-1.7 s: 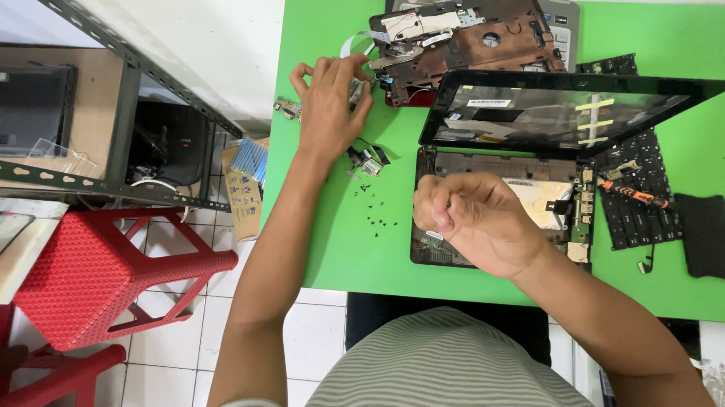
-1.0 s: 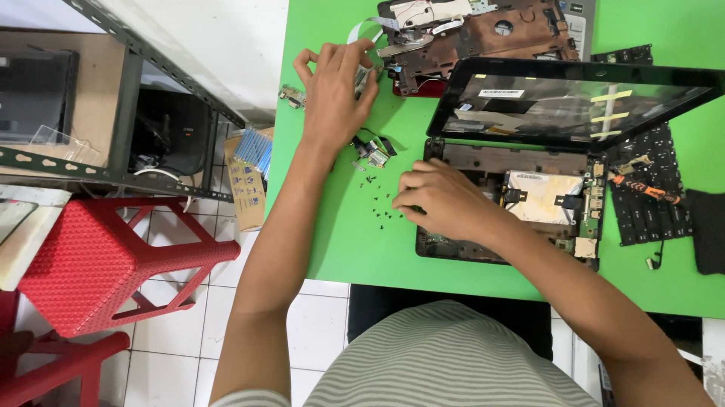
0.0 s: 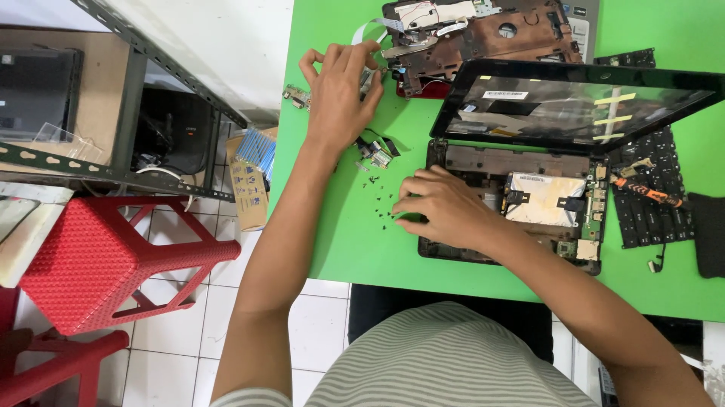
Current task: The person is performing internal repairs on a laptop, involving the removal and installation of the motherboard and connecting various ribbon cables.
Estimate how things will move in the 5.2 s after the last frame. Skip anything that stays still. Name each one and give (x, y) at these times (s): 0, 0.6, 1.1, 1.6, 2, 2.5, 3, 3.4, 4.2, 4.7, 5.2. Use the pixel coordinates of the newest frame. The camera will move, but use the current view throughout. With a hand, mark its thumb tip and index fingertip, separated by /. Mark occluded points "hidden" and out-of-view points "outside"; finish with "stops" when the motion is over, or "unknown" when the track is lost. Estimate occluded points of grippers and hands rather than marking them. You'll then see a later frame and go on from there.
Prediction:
left hand: (377, 73)/(378, 52) (377, 74)/(378, 51) (378, 73)/(379, 52) (377, 72)/(380, 52) (377, 73)/(384, 48) (378, 217)/(384, 212) (390, 215)/(391, 214) (434, 225)/(440, 221) outside outside outside
right hand: (399, 225)/(395, 214) (401, 220)/(403, 219) (394, 224)/(389, 215) (392, 210)/(399, 211) (395, 200)/(405, 206) (464, 186)/(458, 190) (481, 181)/(476, 189) (494, 170)/(484, 174) outside/(711, 206) outside outside

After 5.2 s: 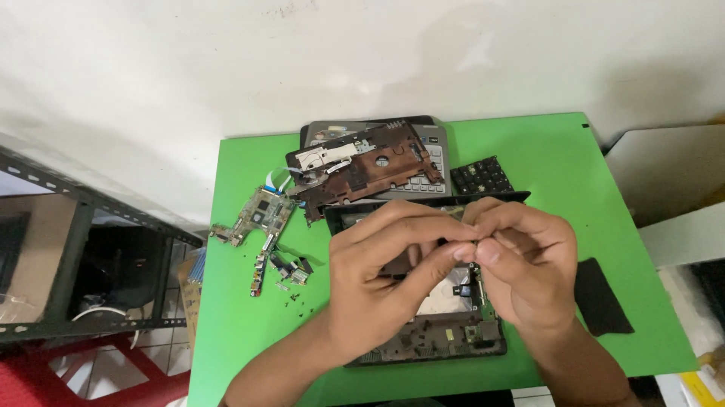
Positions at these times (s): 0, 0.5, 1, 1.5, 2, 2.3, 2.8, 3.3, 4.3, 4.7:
foil-covered hard drive: (445, 292) (445, 292) (445, 292) (445, 292) (445, 292) (445, 292) (445, 292) (439, 292) (453, 315) (464, 315)
tiny black screw: (475, 242) (472, 245) (469, 259) (467, 231) (511, 231) (521, 224) (456, 280) (492, 278) (478, 292) (488, 294)
left hand: (467, 249)/(473, 232) (461, 247)/(467, 230) (444, 251)/(469, 255) (420, 246)/(427, 231) (441, 335)/(455, 297) outside/(504, 403) (412, 313)/(410, 296) (417, 303)/(409, 273) (456, 330)/(456, 302) (478, 321)/(479, 309)
right hand: (482, 248)/(476, 238) (473, 250)/(477, 244) (475, 260)/(477, 249) (468, 234)/(476, 223) (503, 236)/(539, 208) (526, 232)/(536, 208) (460, 294)/(456, 273) (497, 281)/(497, 277) (481, 298)/(482, 290) (489, 297)/(493, 289)

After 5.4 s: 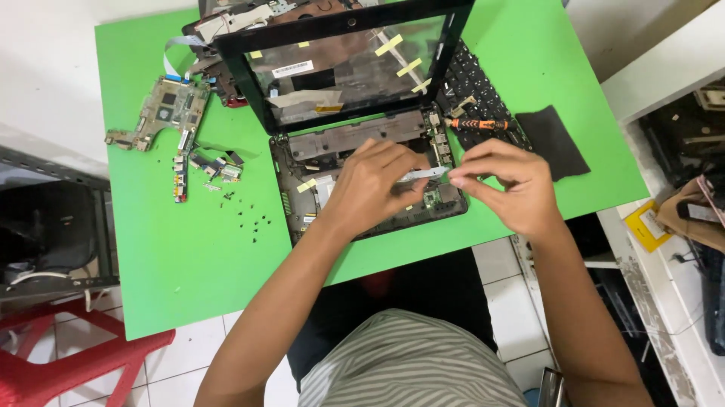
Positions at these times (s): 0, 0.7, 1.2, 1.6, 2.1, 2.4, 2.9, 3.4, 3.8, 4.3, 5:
tiny black screw: (450, 176) (434, 169) (439, 169) (442, 168) (446, 160) (448, 163) (444, 170) (431, 170) (432, 169) (433, 168) hidden
right hand: (455, 176)/(455, 168) (438, 170)/(434, 165) (475, 177)/(468, 179) (445, 169)/(443, 166) (458, 160)/(452, 154) (456, 168)/(457, 158) (448, 175)/(444, 167) (439, 173)/(433, 170) (438, 174)/(432, 167) (442, 175)/(435, 168) (440, 173)/(431, 149)

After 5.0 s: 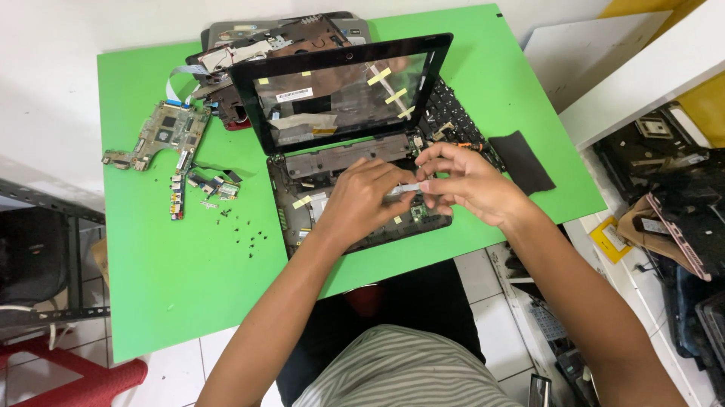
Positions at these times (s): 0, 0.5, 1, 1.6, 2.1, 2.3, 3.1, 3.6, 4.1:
foil-covered hard drive: (400, 190) (402, 187) (399, 182) (371, 149) (365, 152) (367, 155) (370, 154) (349, 179) (349, 179)
orange and black screwdriver: (464, 146) (464, 146) (464, 146) (464, 146) (468, 149) (492, 147) (514, 138) (503, 152) (537, 147)
small circuit board with black cable: (443, 131) (443, 131) (443, 131) (443, 131) (443, 131) (443, 131) (443, 131) (443, 131) (459, 137)
left hand: (412, 189)/(413, 181) (414, 189)/(413, 179) (407, 182)/(409, 174) (378, 142)/(378, 139) (376, 144)/(373, 138) (378, 147)/(377, 140) (374, 157)/(372, 147) (464, 203)/(453, 130) (460, 128)/(459, 125)
right hand: (426, 188)/(417, 167) (432, 179)/(423, 172) (454, 164)/(445, 162) (465, 167)/(482, 135) (471, 157)/(479, 146) (506, 140)/(502, 139) (533, 124)/(522, 128) (529, 136)/(513, 139) (562, 141)/(546, 142)

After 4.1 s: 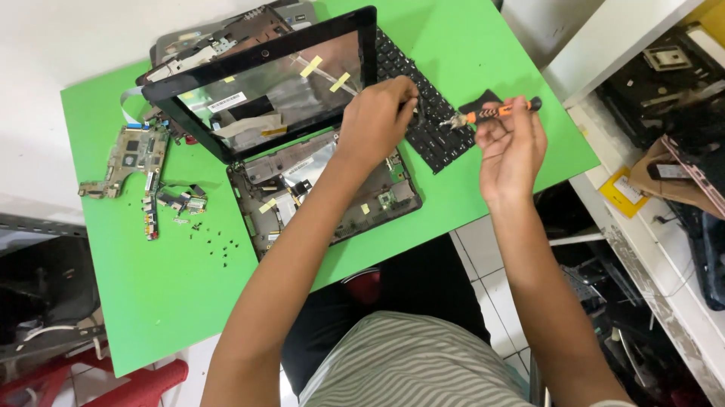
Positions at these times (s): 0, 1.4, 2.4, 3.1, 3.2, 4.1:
orange and black screwdriver: (494, 112) (419, 167) (427, 152) (425, 151) (422, 154) (251, 190)
left hand: (414, 103)/(413, 100) (358, 190)/(357, 178) (174, 236)/(169, 235) (164, 234)/(171, 220) (167, 226)/(172, 216) (174, 190)/(182, 182)
right hand: (523, 100)/(507, 104) (450, 160)/(442, 153) (454, 140)/(445, 144) (452, 146)/(439, 147) (452, 156)/(438, 151) (269, 170)/(267, 173)

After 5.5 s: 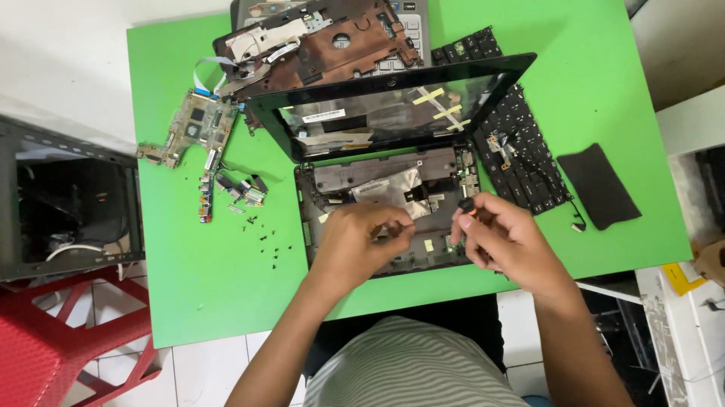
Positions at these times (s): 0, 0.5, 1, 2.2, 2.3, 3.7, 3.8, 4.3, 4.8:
orange and black screwdriver: (469, 215) (484, 226) (472, 232) (524, 193) (517, 186) (490, 209) hidden hidden hidden
left hand: (412, 229)/(410, 221) (449, 229)/(444, 222) (422, 250)/(421, 240) (257, 255)/(249, 254) (251, 253)/(245, 252) (324, 289)/(284, 242) (326, 291)/(308, 236) (338, 278)/(356, 245) (339, 280)/(362, 249)
right hand: (464, 219)/(455, 220) (458, 236)/(449, 220) (444, 245)/(439, 240) (513, 195)/(530, 172) (511, 198)/(526, 169) (471, 254)/(499, 191) (473, 266)/(479, 208) (447, 281)/(412, 259) (423, 288)/(385, 258)

